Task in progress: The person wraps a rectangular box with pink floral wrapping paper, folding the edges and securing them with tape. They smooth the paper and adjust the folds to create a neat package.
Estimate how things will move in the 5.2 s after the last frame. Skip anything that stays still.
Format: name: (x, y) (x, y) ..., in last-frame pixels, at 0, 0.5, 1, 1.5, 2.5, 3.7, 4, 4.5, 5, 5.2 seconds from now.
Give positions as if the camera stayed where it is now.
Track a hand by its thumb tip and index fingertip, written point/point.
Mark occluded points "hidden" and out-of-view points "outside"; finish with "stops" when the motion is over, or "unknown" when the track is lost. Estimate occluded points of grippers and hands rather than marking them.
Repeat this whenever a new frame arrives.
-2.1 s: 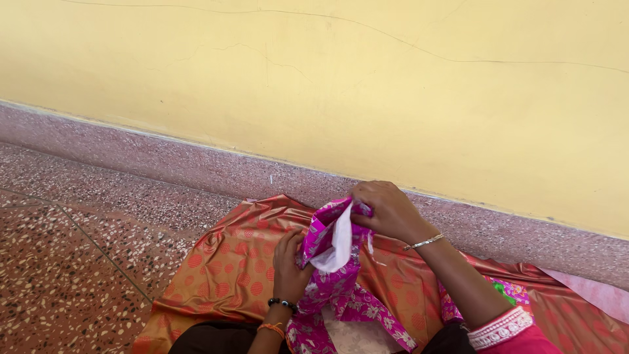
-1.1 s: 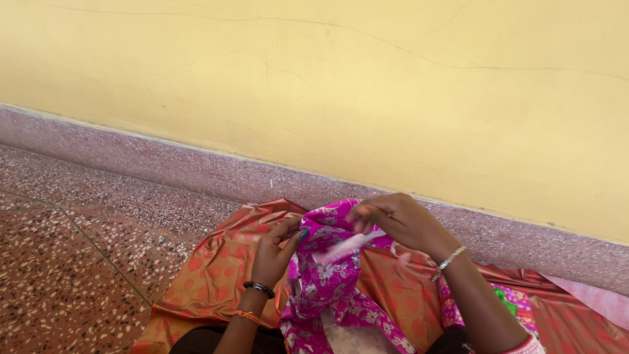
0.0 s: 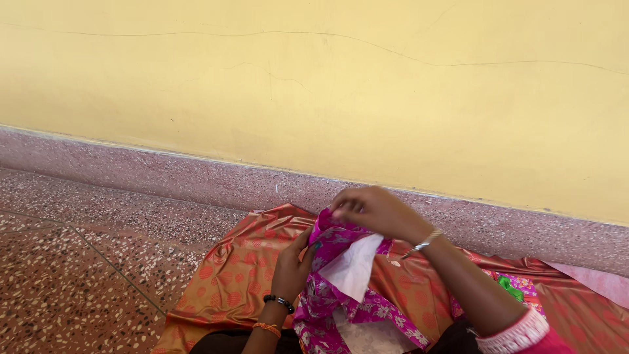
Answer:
box in pink floral wrapping paper: (337, 265) (341, 253) (353, 268) (351, 271) (345, 274) (350, 276) (344, 262) (350, 275) stops
left hand: (317, 247)/(315, 224) (305, 252)/(288, 227) (321, 273)/(309, 255) (314, 269)/(304, 252) (317, 270)/(306, 253) (311, 270)/(307, 257) (308, 265)/(308, 259) (314, 264)/(304, 242) (319, 266)/(314, 254) (318, 265)/(312, 256)
right hand: (336, 217)/(334, 211) (371, 258)/(374, 243) (354, 263)/(356, 249) (357, 265)/(357, 250) (356, 228)/(340, 223) (402, 229)/(399, 216) (361, 272)/(361, 266) (357, 264)/(357, 257) (359, 257)/(358, 250) (359, 262)/(357, 255)

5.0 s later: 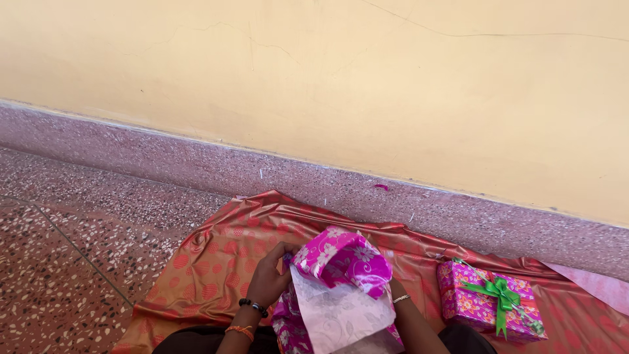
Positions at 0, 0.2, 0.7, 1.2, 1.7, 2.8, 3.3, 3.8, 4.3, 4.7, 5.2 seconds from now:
box in pink floral wrapping paper: (336, 278) (336, 277) (328, 281) (322, 285) (320, 276) (317, 275) (316, 272) (315, 271) (314, 266) (319, 268) (314, 263)
left hand: (301, 265)/(296, 252) (300, 263)/(295, 253) (298, 259)/(303, 248) (295, 264)/(304, 258) (288, 258)/(301, 250) (286, 255)/(296, 245) (284, 254)/(294, 243) (283, 252)/(293, 242) (275, 251)/(286, 238) (288, 252)/(295, 242) (282, 245)/(289, 236)
right hand: (346, 255)/(345, 248) (345, 261)/(344, 253) (337, 252)/(335, 242) (336, 265)/(334, 249) (338, 293)/(334, 270) (300, 315)/(300, 317) (302, 307)/(319, 297) (308, 310)/(315, 295) (324, 305)/(336, 280) (305, 291)/(302, 278) (323, 292)/(332, 278)

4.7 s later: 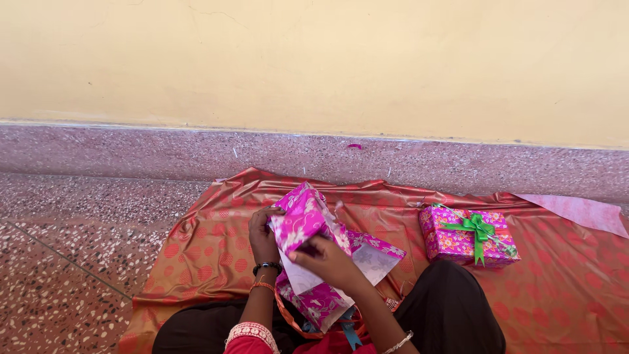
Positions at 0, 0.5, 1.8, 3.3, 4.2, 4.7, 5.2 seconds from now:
box in pink floral wrapping paper: (307, 232) (302, 228) (304, 225) (308, 233) (305, 234) (301, 254) (296, 256)
right hand: (295, 254)/(292, 243) (312, 251)/(318, 237) (332, 258)/(332, 251) (361, 254)/(362, 242) (307, 295)/(305, 290) (372, 249)/(377, 230) (334, 231)/(328, 203)

